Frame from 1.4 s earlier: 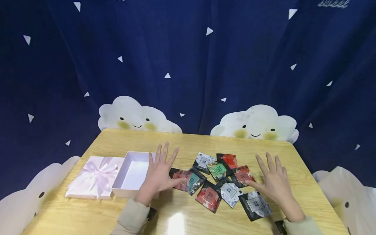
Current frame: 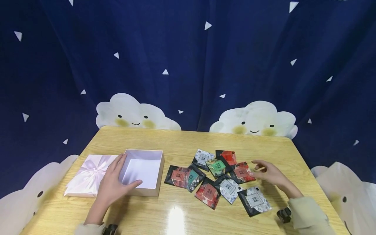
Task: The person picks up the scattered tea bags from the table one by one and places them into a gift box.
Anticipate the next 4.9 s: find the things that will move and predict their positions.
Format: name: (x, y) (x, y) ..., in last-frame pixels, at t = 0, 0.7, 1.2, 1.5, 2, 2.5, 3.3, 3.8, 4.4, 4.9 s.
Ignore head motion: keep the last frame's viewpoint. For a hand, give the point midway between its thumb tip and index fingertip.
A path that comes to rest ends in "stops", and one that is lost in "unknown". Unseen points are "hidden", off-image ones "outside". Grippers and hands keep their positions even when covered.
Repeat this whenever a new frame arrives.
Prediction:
red and black tea bag: (242, 173) (242, 173) (242, 174) (242, 174) (243, 173) (249, 170) (241, 161) (229, 156) (210, 150) (191, 147)
left hand: (136, 167) (125, 175) stops
right hand: (252, 167) (247, 166) (245, 169) (247, 170) (249, 167) (258, 162) (251, 153) (239, 147) (220, 142) (200, 138)

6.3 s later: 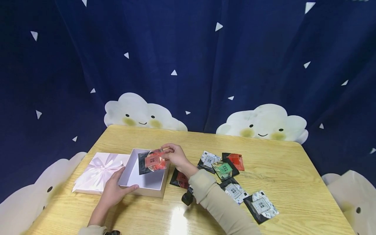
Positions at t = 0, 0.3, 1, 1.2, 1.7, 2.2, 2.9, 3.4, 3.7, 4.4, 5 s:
red and black tea bag: (152, 161) (151, 171) (150, 175) stops
light green and black tea bag: (225, 170) (225, 170) (225, 170) (225, 170) (225, 170) (225, 170) (225, 170) (225, 170) (225, 170) (228, 166) (230, 163)
right hand: (163, 152) (161, 156) (176, 158) (183, 157) (197, 154) (211, 153) (226, 156) (229, 162) (229, 164) (235, 160) (239, 154)

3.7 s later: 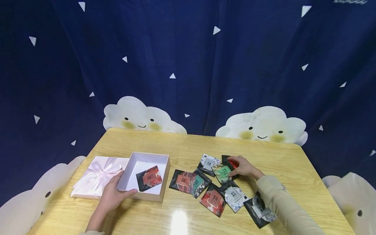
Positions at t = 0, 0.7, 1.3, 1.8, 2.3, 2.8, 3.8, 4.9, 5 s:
light green and black tea bag: (224, 173) (228, 169) (229, 166) (231, 160) (228, 156) (221, 151) (194, 147) (161, 150) (158, 150)
right hand: (229, 167) (235, 163) (238, 157) (241, 153) (238, 149) (231, 143) (205, 139) (172, 142) (170, 143)

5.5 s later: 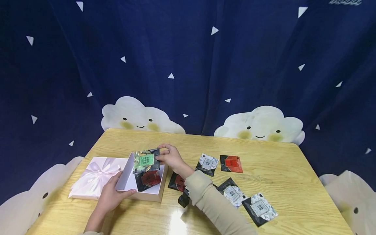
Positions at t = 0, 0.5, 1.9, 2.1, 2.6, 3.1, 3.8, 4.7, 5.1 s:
light green and black tea bag: (147, 161) (143, 174) stops
right hand: (158, 153) (156, 161) (176, 161) (180, 161) (195, 163) (209, 167) (234, 178) (255, 190) (260, 199)

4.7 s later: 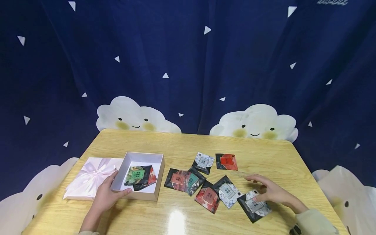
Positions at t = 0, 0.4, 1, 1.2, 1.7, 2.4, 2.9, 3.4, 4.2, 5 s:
white and black tea bag: (254, 206) (254, 206) (254, 204) (255, 204) (258, 204) (254, 195) (245, 187) (233, 178) (209, 165) (189, 157)
right hand: (250, 187) (254, 195) (256, 199) (257, 200) (262, 194) (260, 185) (253, 178) (241, 171) (219, 159) (200, 151)

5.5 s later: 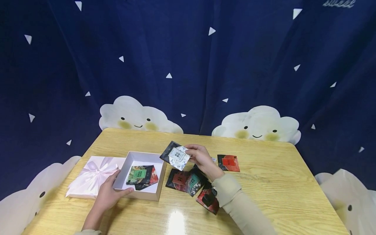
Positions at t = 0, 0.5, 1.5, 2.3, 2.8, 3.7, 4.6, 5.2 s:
white and black tea bag: (176, 155) (159, 159) (147, 175) stops
white and black tea bag: (229, 194) (229, 194) (229, 194) (229, 194) (229, 194) (229, 194) (231, 192) (231, 187)
right hand: (186, 149) (170, 152) (181, 161) (214, 165) (228, 172) (231, 183) (235, 183) (238, 177)

